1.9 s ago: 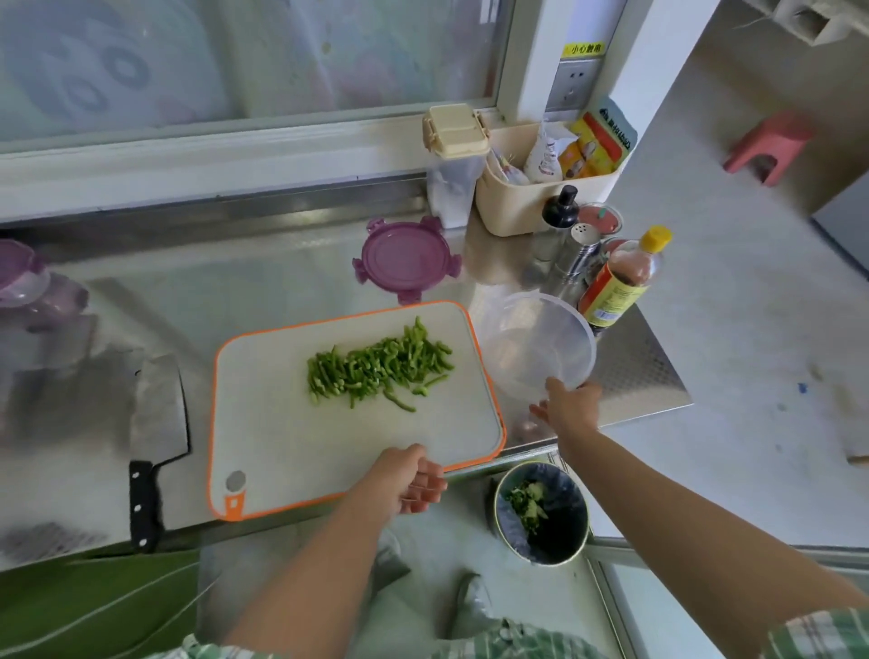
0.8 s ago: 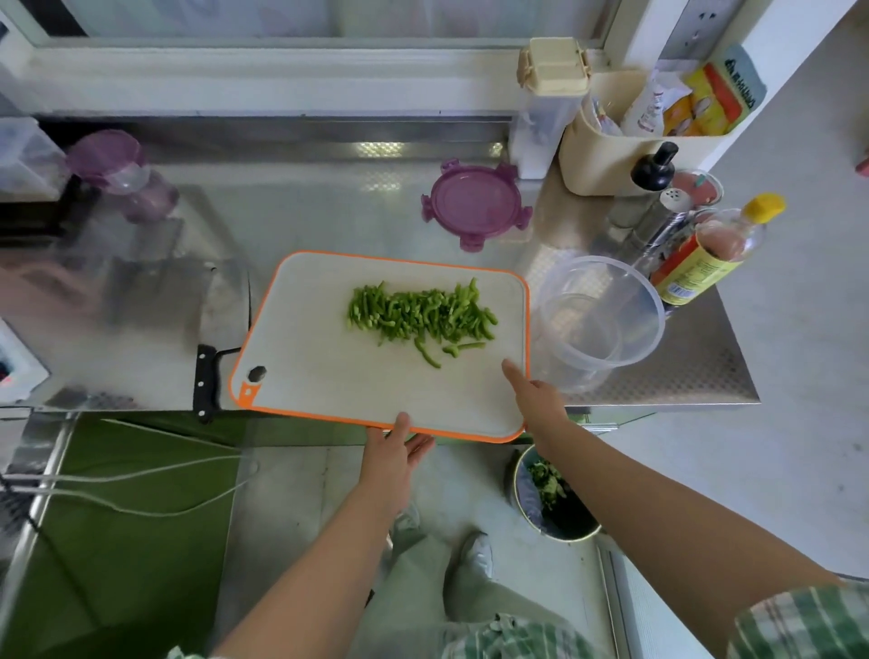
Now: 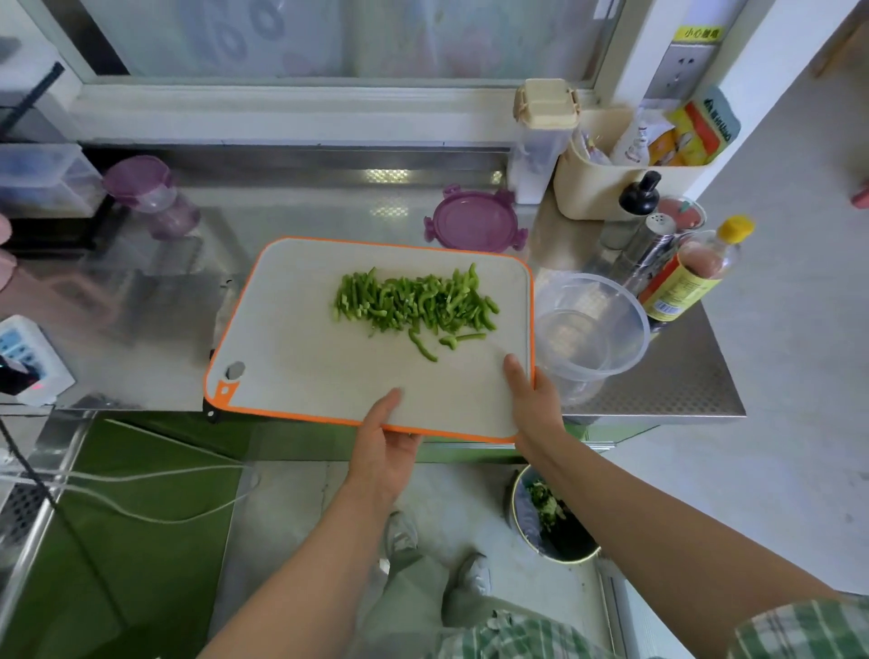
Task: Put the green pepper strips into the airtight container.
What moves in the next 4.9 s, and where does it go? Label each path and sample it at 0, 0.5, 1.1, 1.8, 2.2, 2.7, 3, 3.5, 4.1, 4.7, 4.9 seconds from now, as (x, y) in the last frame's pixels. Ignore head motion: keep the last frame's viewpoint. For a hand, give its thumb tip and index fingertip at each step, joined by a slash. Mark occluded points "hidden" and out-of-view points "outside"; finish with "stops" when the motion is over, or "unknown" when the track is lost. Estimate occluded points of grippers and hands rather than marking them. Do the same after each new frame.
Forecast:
white cutting board with orange rim: (380, 340) (397, 300) (365, 293) (295, 305) (305, 301) (306, 297) (299, 307) (294, 287) (293, 295) stops
clear round plastic container: (587, 330) (587, 330) (586, 326) (478, 350) stops
green pepper strips: (415, 303) (449, 268) (427, 272) (361, 281) (375, 283) (385, 280) (377, 286) (368, 274) (352, 267) (340, 269) (342, 264)
left hand: (409, 393)/(403, 384) (453, 363)/(440, 339) (422, 364)/(403, 338) (345, 375)/(327, 349) (349, 371)/(326, 349) (363, 367)/(357, 342) (355, 385)/(338, 355) (355, 369)/(342, 344) (346, 376)/(340, 350) (335, 376)/(326, 348) (339, 371)/(328, 344)
right hand: (507, 357)/(499, 360) (537, 342)/(527, 347) (573, 390)/(570, 363) (488, 356)/(480, 350) (463, 348)/(460, 364) (469, 344)/(455, 359) (456, 351)/(445, 362) (417, 341)/(414, 317) (429, 337)/(423, 305) (452, 339)/(442, 321) (418, 339)/(398, 307)

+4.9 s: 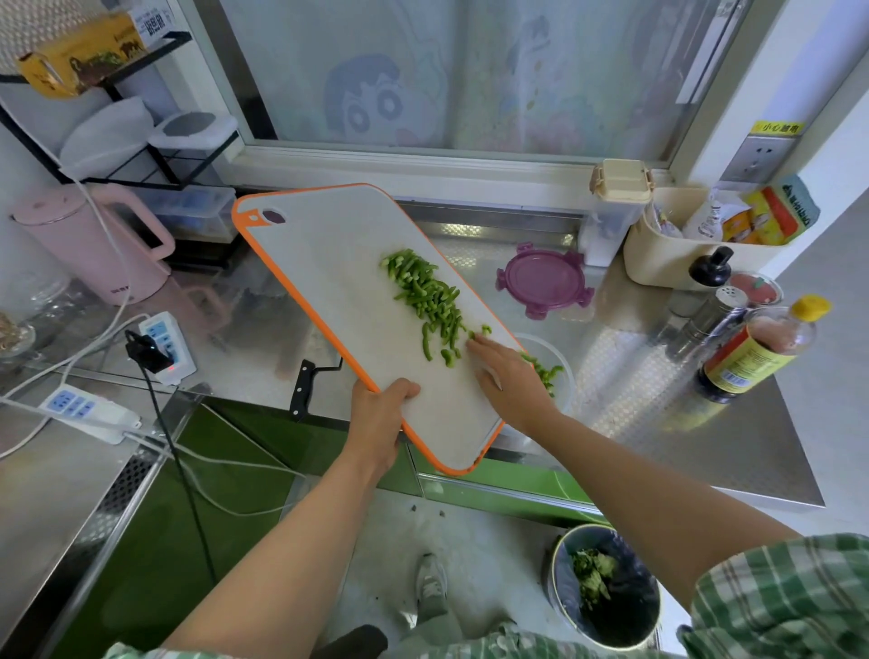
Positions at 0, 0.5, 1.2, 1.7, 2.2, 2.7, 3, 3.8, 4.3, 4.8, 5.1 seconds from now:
white cutting board with orange rim: (382, 319) (387, 322) (395, 324) (401, 324) (397, 324) (394, 328) (395, 326) (392, 324) stops
green pepper strips: (428, 299) (432, 302) (441, 301) (439, 301) (444, 305) (435, 302) (432, 295) (428, 290) (440, 294) (432, 295) (429, 289)
right hand: (484, 371)/(470, 341) (474, 355)/(480, 335) (473, 376)/(465, 364) (450, 344)/(451, 300) (489, 369)/(489, 366) (496, 378)/(488, 369) (450, 357)/(455, 342) (444, 346)/(434, 312) (465, 351)/(461, 344) (463, 351)/(454, 324) (471, 357)/(463, 340)

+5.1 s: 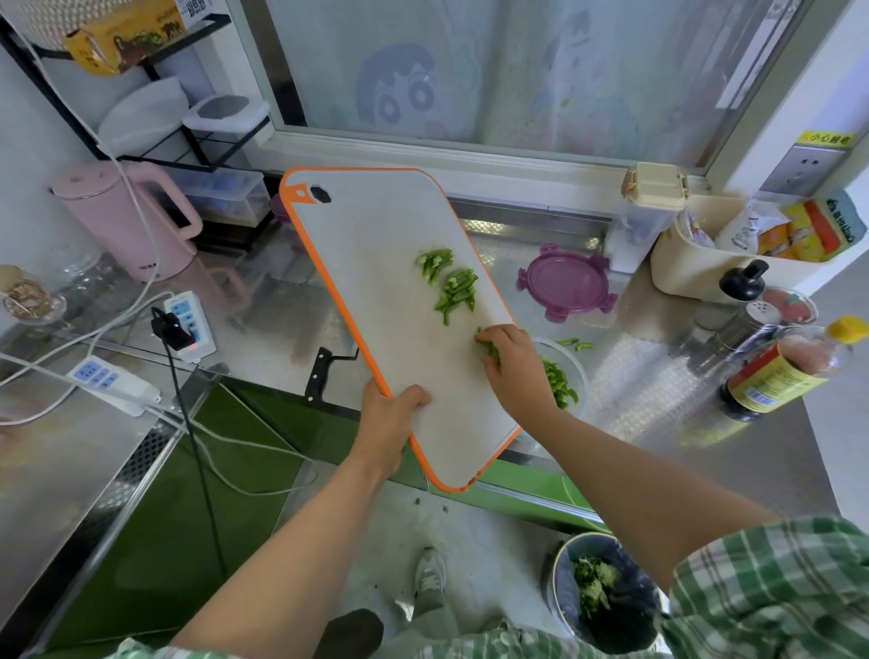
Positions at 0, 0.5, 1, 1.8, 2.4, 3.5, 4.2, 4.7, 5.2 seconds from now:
white cutting board with orange rim: (407, 317) (412, 313) (415, 311) (396, 303) (400, 299) (455, 360) (436, 356) (441, 371) (420, 377)
green pepper strips: (451, 285) (451, 281) (452, 279) (436, 269) (437, 266) (486, 319) (491, 329) (489, 344) (471, 345)
left hand: (426, 394)/(425, 369) (427, 392)/(425, 366) (426, 389)/(424, 366) (413, 378)/(407, 352) (411, 375)/(405, 350) (396, 382)/(408, 365) (388, 388)/(416, 388) (368, 399)/(405, 367) (348, 397)/(393, 363)
right hand: (488, 357)/(482, 339) (516, 371)/(511, 349) (537, 388)/(525, 381) (517, 385)/(510, 362) (540, 385)/(533, 385) (545, 359)/(537, 393) (532, 381)/(520, 407) (538, 389)/(536, 419) (481, 358)/(487, 331)

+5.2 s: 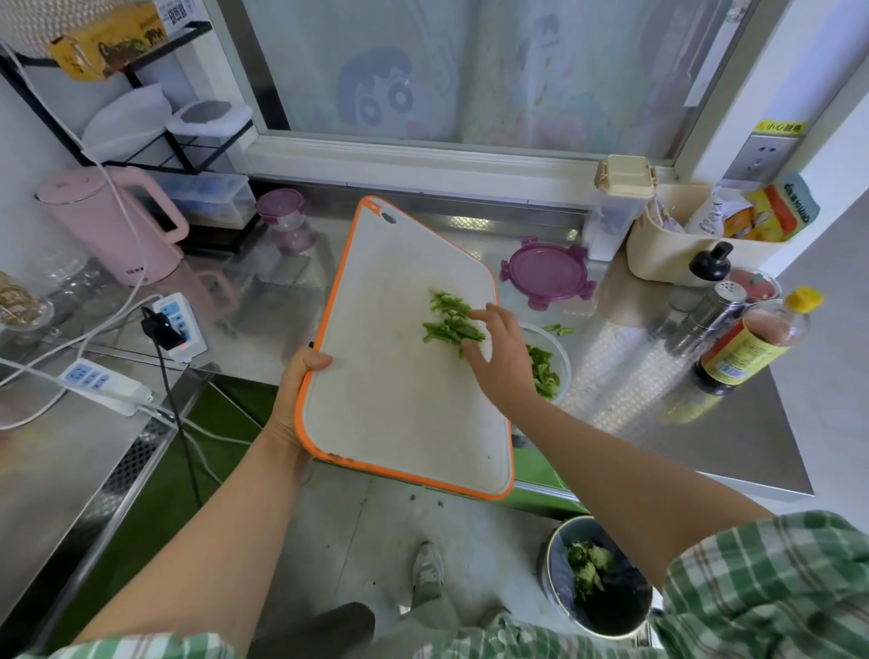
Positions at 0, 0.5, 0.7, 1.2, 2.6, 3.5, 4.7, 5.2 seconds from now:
white cutting board with orange rim: (406, 353) (407, 356) (405, 353) (401, 334) (421, 335) stops
green pepper strips: (454, 321) (433, 317) (442, 321) (510, 355) (508, 335) stops
left hand: (339, 371)/(381, 343) (337, 375)/(383, 355) (336, 371)/(381, 349) (335, 351)/(378, 328) (363, 344)/(394, 329) (360, 343)/(396, 328) (349, 338)/(390, 329) (352, 339)/(392, 331)
right hand: (466, 340)/(471, 314) (430, 324)/(432, 298) (449, 332)/(446, 315) (513, 358)/(510, 352) (501, 348)/(495, 331) (478, 339)/(481, 341) (517, 345)/(516, 341) (489, 321)/(483, 301)

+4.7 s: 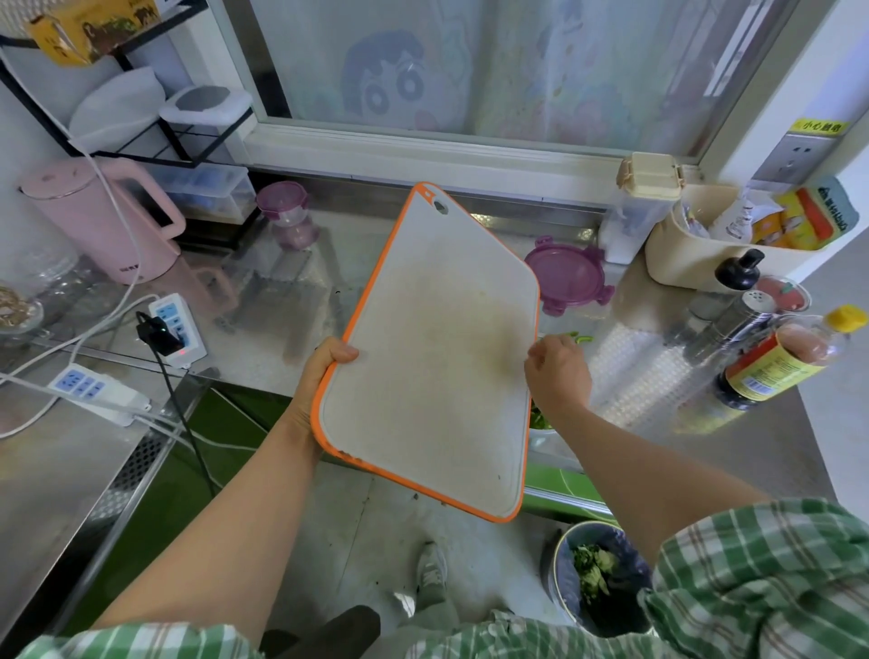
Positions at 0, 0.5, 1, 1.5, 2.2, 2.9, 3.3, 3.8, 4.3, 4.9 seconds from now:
white cutting board with orange rim: (434, 353) (436, 362) (435, 356) (430, 346) (421, 329) (428, 275) (445, 287) (432, 286) (416, 288) (389, 307)
cleaver with black handle: hidden hidden hidden hidden hidden hidden (328, 355) (314, 329) (294, 314) (274, 313)
left hand: (367, 367)/(407, 347) (370, 368)/(408, 350) (368, 372)/(411, 346) (369, 368)/(405, 331) (347, 343)/(382, 318) (330, 314)/(352, 301) (349, 364)/(355, 367) (310, 362)/(304, 365) (301, 337)/(286, 336) (362, 367)/(368, 358)
right hand: (537, 359)/(535, 354) (508, 333)/(500, 311) (520, 364)/(529, 340) (522, 360)/(522, 341) (545, 358)/(537, 360) (504, 311)/(501, 304) (496, 307)/(497, 298) (469, 314)/(480, 307) (447, 325)/(460, 318) (394, 366)/(407, 368)

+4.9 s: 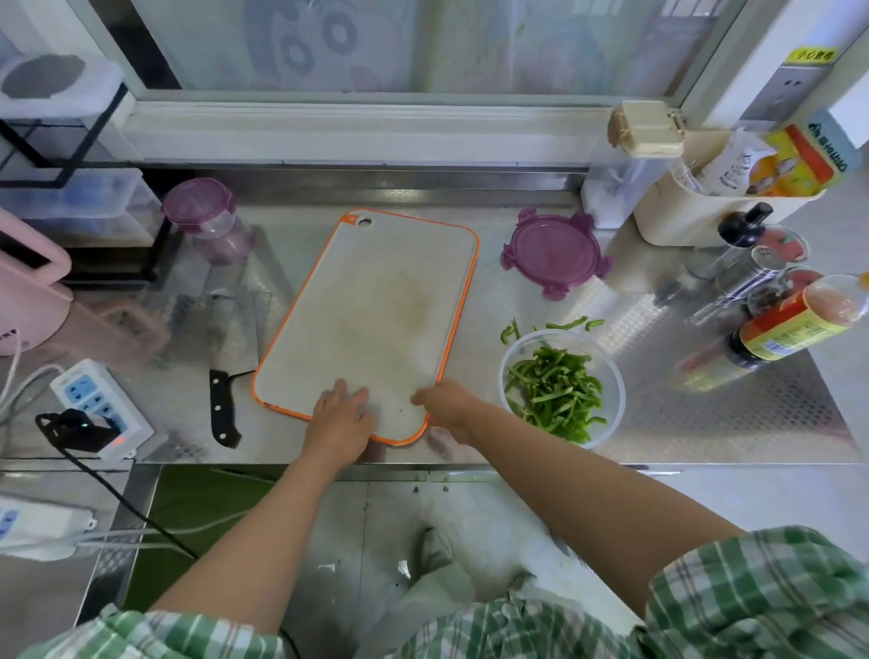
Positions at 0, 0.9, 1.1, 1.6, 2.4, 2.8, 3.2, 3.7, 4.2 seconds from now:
clear round plastic container: (559, 390) (492, 377) (477, 368) (461, 375) (439, 394) (433, 399) (443, 436) (483, 554) (509, 544)
green pepper strips: (554, 393) (493, 383) (481, 372) (464, 378) (445, 398) (439, 403) (450, 439) (487, 560) (513, 552)
left hand: (362, 410)/(363, 393) (441, 360)/(445, 368) (426, 357)/(428, 370) (408, 367)/(416, 368) (384, 388)/(394, 390) (375, 392)/(385, 390) (383, 429)/(398, 419) (423, 528)/(439, 534) (452, 537)/(454, 537)
right hand: (403, 404)/(412, 397) (594, 327)/(601, 305) (554, 341)/(555, 322) (515, 339)/(500, 303) (512, 365)/(529, 341) (488, 380)/(491, 348) (514, 401)/(506, 376) (536, 411)/(527, 381) (526, 406)/(516, 365)

